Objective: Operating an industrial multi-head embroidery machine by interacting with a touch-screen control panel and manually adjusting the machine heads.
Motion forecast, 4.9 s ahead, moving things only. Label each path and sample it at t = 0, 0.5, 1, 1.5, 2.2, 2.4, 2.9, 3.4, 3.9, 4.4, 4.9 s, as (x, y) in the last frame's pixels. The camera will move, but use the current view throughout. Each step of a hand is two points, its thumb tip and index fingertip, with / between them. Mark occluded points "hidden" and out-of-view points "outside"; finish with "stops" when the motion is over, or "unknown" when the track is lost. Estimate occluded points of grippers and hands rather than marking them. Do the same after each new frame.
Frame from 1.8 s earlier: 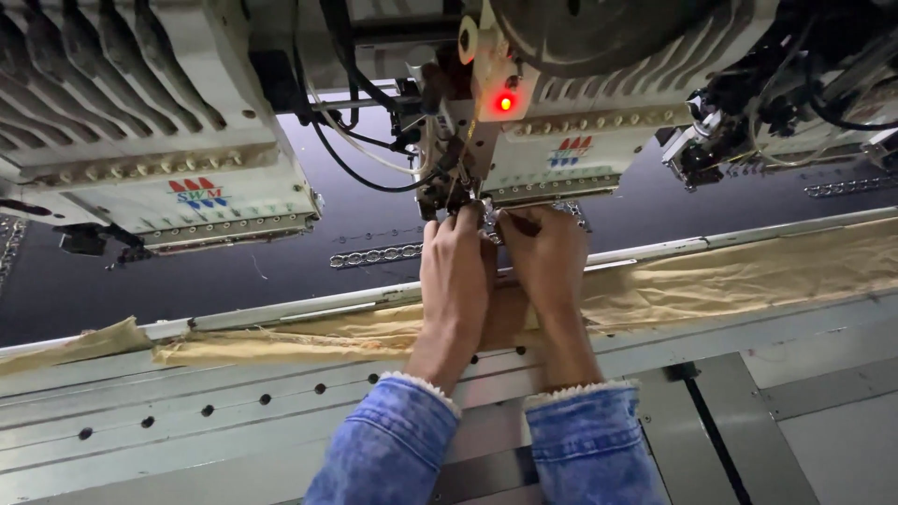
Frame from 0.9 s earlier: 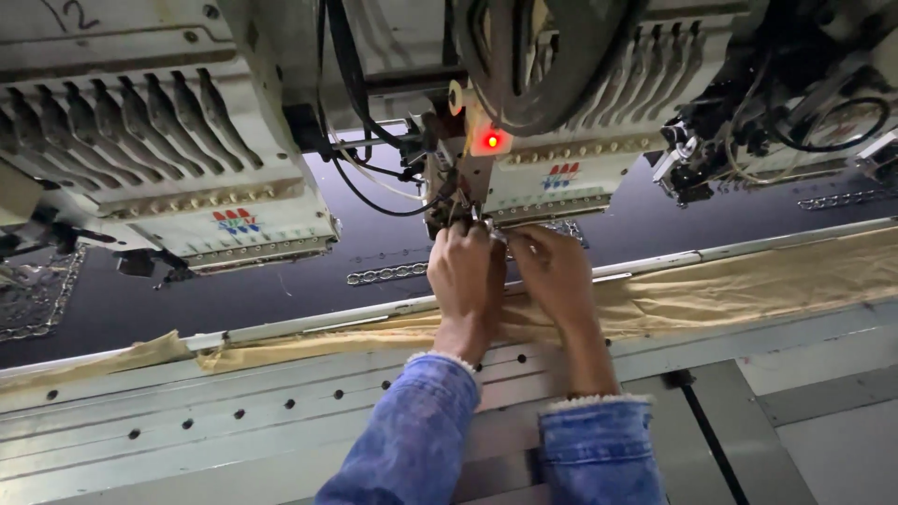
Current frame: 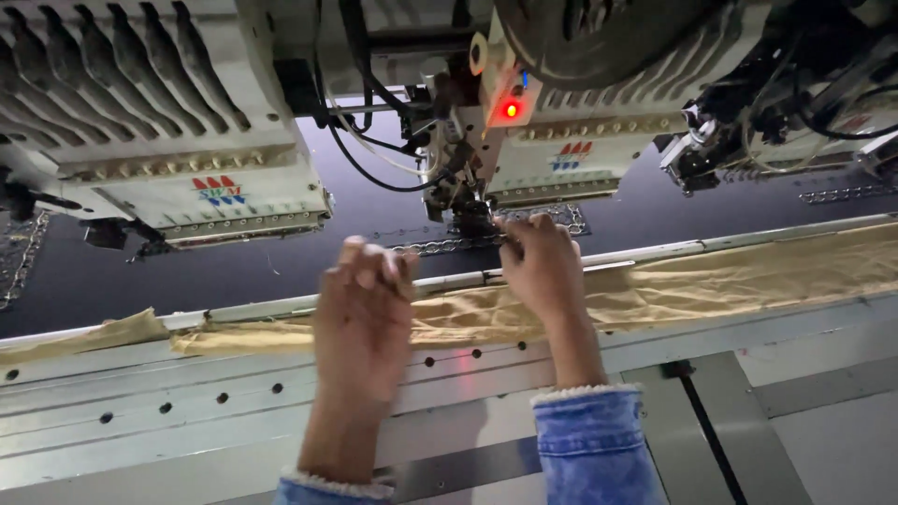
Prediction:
left hand: (356, 259)/(355, 276) (519, 358)/(528, 361) (403, 291)/(408, 322) (519, 363)/(482, 378) (522, 412)/(492, 455) (534, 421)/(503, 454) (509, 357)/(472, 402) (485, 355)/(438, 391) (362, 273)/(385, 312) (375, 429)/(344, 495) unknown
right hand: (509, 243)/(494, 218) (512, 234)/(490, 217) (508, 242)/(494, 222) (511, 247)/(500, 222) (500, 243)/(502, 225) (483, 231)/(506, 264) (562, 192)/(549, 187) (514, 199)/(514, 221) (439, 288)/(436, 279) (420, 462)/(426, 469) unknown

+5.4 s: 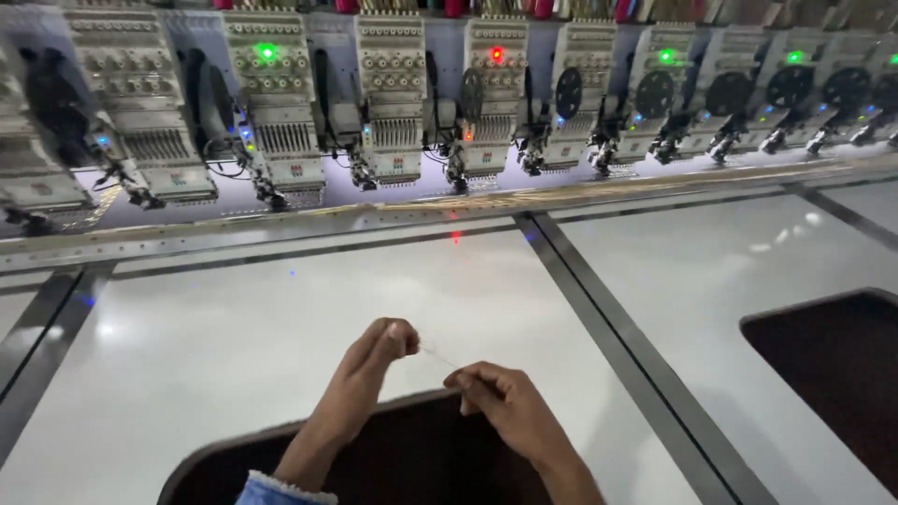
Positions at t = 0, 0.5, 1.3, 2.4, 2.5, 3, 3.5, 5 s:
left hand: (397, 327)/(413, 348) outside unknown
right hand: (457, 376)/(443, 389) outside unknown

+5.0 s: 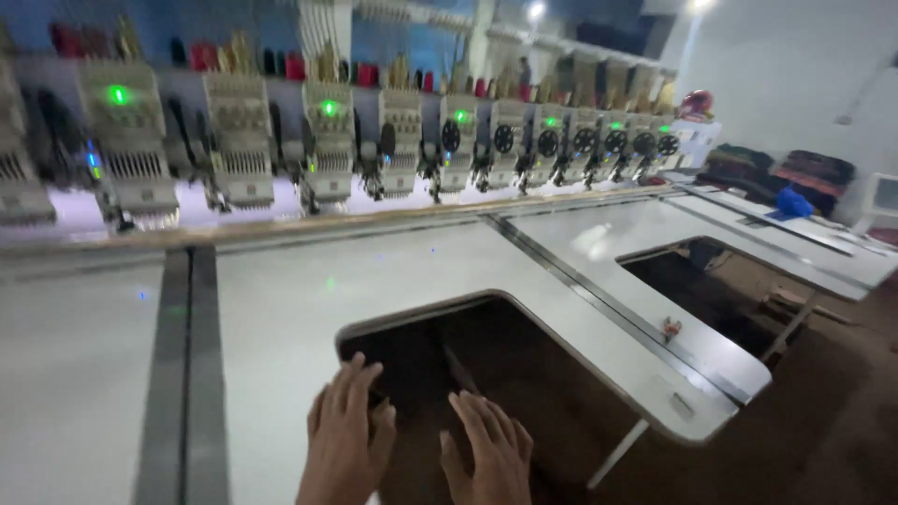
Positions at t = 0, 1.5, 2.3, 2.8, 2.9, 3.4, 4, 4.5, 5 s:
left hand: (390, 412)/(379, 367) (434, 253)/(422, 244) (351, 250)/(348, 252) (327, 229)/(324, 231) (324, 230)/(322, 232) (319, 239)/(318, 242) (339, 223)/(339, 212) (339, 228)/(345, 228) (335, 223)/(341, 222)
right hand: (444, 435)/(452, 398) (450, 260)/(445, 249) (370, 261)/(366, 260) (341, 224)/(341, 228) (340, 223)/(339, 224) (333, 223)/(333, 226) (341, 227)/(339, 231) (331, 223)/(329, 225) (332, 224)/(330, 222)

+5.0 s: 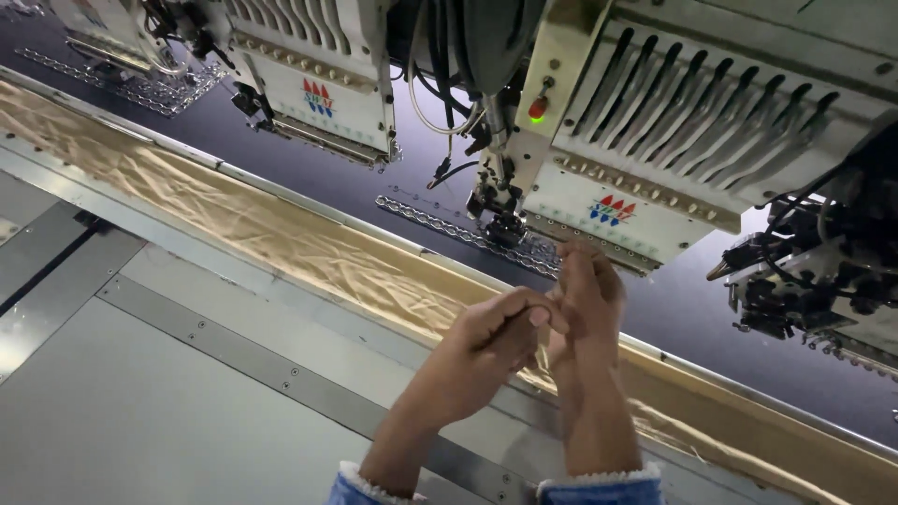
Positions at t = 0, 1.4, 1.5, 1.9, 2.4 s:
left hand: (536, 319)/(561, 327) (516, 311)/(522, 297) (551, 326)/(553, 315) (706, 396)/(705, 403) outside
right hand: (563, 259)/(560, 253) (513, 344)/(496, 288) (545, 353)/(535, 349) (767, 479)/(734, 479) outside

